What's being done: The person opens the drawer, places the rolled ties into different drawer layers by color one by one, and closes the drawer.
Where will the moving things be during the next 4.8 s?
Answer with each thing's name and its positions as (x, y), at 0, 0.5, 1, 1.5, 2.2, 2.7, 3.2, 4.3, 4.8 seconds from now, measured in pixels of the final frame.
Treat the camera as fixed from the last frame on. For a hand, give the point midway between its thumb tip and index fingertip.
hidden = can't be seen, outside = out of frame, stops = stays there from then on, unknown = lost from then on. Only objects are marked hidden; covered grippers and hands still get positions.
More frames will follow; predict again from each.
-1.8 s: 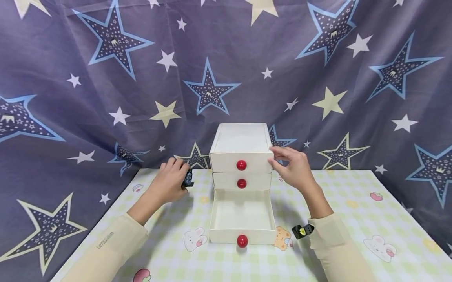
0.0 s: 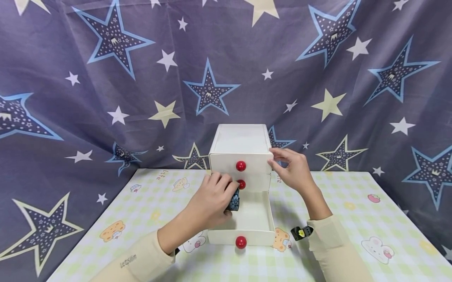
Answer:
dark blue floral rolled tie: (234, 201) (245, 210) (248, 214) (250, 216) (252, 214) (249, 211) (250, 216) (244, 209) (244, 209)
left hand: (224, 196) (238, 206) (242, 210) (243, 213) (244, 211) (248, 211) (248, 215) (248, 219) (251, 234)

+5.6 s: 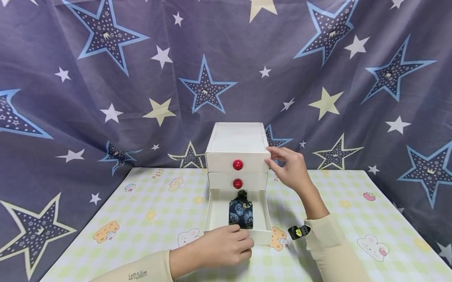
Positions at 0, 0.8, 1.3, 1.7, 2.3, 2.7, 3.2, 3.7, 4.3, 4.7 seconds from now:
white drawer with red knob: (253, 230) (240, 230) (241, 230) (241, 229) (241, 225) (241, 223) (239, 221) (239, 217) (239, 215) (239, 213)
left hand: (241, 248) (239, 249) (239, 248) (240, 247) (238, 242) (238, 239) (238, 236) (236, 230) (236, 227) (236, 224)

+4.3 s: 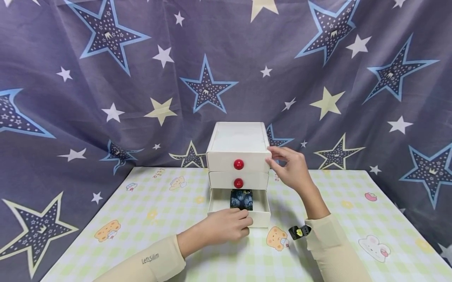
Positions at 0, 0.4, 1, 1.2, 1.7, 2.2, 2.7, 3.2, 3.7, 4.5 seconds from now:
white drawer with red knob: (239, 215) (239, 213) (239, 210) (239, 209) (239, 206) (239, 203) (239, 202) (239, 199) stops
left hand: (237, 226) (237, 224) (236, 219) (235, 217) (235, 214) (235, 211) (235, 208) (236, 206) stops

